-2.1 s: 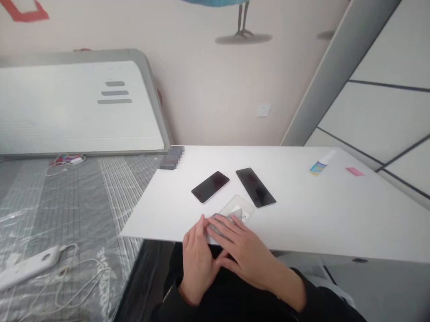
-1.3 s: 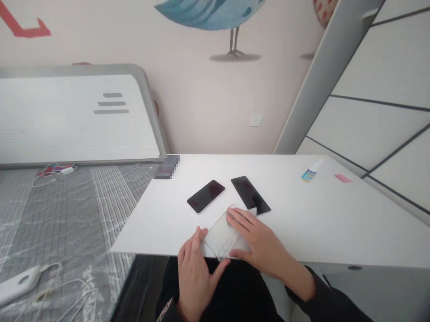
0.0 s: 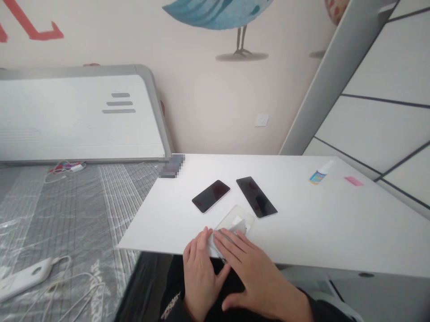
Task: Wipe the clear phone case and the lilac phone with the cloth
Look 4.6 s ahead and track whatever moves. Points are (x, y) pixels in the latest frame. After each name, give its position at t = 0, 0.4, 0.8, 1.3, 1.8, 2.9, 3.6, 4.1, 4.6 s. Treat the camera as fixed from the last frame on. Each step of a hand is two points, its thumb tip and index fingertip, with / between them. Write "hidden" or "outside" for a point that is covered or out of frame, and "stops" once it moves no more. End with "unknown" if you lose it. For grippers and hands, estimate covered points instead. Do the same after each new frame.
grey cleaning cloth: (234, 234) (244, 220) (251, 228) (253, 231) (234, 233) (231, 234) (246, 220) (231, 233) (240, 222)
right hand: (224, 290)/(217, 228) (222, 272)/(217, 227) (237, 272)/(230, 227) (236, 275)/(231, 229) (226, 281)/(217, 234) (228, 291)/(217, 232) (226, 270)/(223, 224) (217, 293)/(210, 233) (220, 277)/(218, 225)

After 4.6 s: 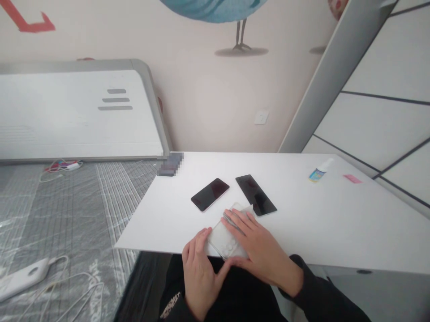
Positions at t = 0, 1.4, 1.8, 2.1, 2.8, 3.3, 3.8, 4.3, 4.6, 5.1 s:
clear phone case: (229, 231) (229, 231) (230, 233) (225, 239) (224, 237) (220, 246) (217, 257) (233, 250) (247, 270) (256, 296)
grey cleaning cloth: (241, 222) (254, 225) (240, 230) (251, 234) (249, 244) (252, 251) (245, 289) (268, 231) (265, 252) (281, 279)
left hand: (229, 254)/(210, 232) (227, 253)/(210, 231) (221, 254)/(211, 231) (206, 255)/(211, 232) (232, 249)/(222, 223) (222, 261)/(215, 233) (217, 297)/(197, 215) (233, 286)/(225, 222) (255, 298)/(252, 234) outside/(258, 259)
right hand: (220, 278)/(219, 225) (230, 264)/(232, 220) (225, 266)/(224, 224) (246, 252)/(233, 230) (241, 242)/(240, 242) (253, 243)/(241, 242) (244, 281)/(235, 295) (275, 226)/(264, 221) (271, 266)/(249, 246) (274, 295)/(271, 291)

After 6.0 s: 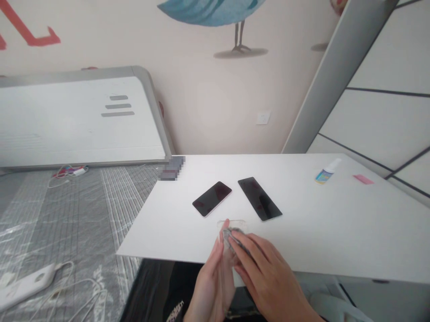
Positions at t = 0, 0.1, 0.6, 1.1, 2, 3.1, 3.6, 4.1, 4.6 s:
clear phone case: (231, 255) (231, 254) (227, 256) (237, 254) (297, 205) stops
lilac phone: (212, 199) (212, 199) (212, 199) (212, 199) (216, 216) (234, 242) stops
grey cleaning cloth: (234, 241) (230, 250) (223, 265) (242, 294) hidden (242, 222) (226, 259) (242, 220) (242, 219)
left hand: (224, 240)/(230, 221) (220, 236)/(229, 220) (214, 231)/(220, 218) (220, 226)/(230, 214) (206, 225)/(211, 214) (229, 259)/(218, 222) (224, 257)/(209, 225) (231, 259)/(211, 224) (233, 257)/(211, 223)
right hand: (239, 260)/(227, 240) (240, 268)/(221, 249) (239, 279)/(221, 264) (243, 298)/(234, 296) unknown

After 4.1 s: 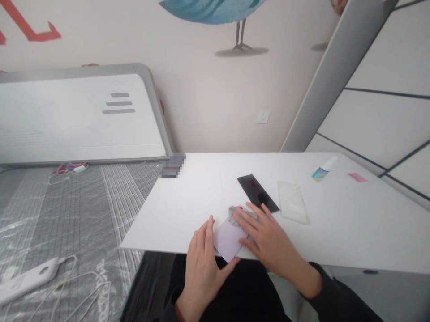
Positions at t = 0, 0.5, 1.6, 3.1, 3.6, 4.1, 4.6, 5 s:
grey cleaning cloth: (241, 216) (241, 214) (225, 241) (239, 209) (234, 222) (224, 244) (234, 223) (227, 241)
right hand: (234, 245)/(226, 222) (232, 256)/(227, 223) (231, 267)/(222, 229) (230, 255)/(228, 218) (230, 268)/(224, 225) (227, 276)/(218, 229) (231, 263)/(226, 221) (228, 285)/(218, 234)

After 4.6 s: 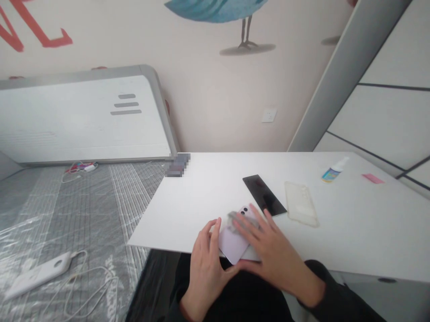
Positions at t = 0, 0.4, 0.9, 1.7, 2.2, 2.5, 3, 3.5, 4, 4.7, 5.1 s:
grey cleaning cloth: (239, 223) (232, 241) (243, 228) (246, 239) (251, 254) (261, 270) (252, 273) (253, 252) (256, 248) (245, 244) (244, 245)
left hand: (236, 253)/(218, 220) (236, 252)/(220, 219) (232, 234)/(230, 220) (237, 243)/(244, 227) (248, 262)/(243, 262) (261, 288)/(245, 285) (258, 288)/(233, 285) (233, 254)/(226, 262) (253, 257)/(242, 257) (227, 238)/(227, 241) (227, 233)/(227, 236)
right hand: (236, 264)/(231, 221) (233, 285)/(223, 234) (253, 231)/(249, 230) (254, 226)/(261, 243) (253, 233)/(262, 251) (260, 250)/(267, 261) (257, 275)/(264, 280) (264, 244)/(268, 253) (251, 256)/(259, 239) (251, 244)/(253, 238) (250, 247)/(254, 253)

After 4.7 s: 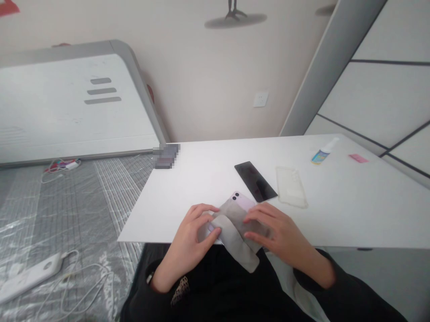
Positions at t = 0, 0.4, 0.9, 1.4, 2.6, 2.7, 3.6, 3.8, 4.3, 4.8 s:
grey cleaning cloth: (236, 232) (235, 233) (228, 221) (230, 210) (225, 210) (226, 217) (230, 215) (241, 205) (235, 194) (213, 216)
left hand: (218, 228)/(218, 230) (218, 223)/(218, 225) (223, 228)/(209, 202) (224, 234)/(212, 204) (223, 235)/(210, 206) (223, 236)/(210, 206) (221, 237)/(209, 205) (222, 235)/(206, 207) (218, 234)/(215, 215) (217, 229)/(218, 225)
right hand: (242, 231)/(244, 225) (241, 235)/(245, 240) (237, 231)/(228, 216) (222, 262)/(218, 211) (225, 255)/(220, 208) (226, 256)/(219, 209) (234, 263)/(226, 210) (238, 251)/(234, 205) (223, 235)/(229, 194) (219, 263)/(217, 208)

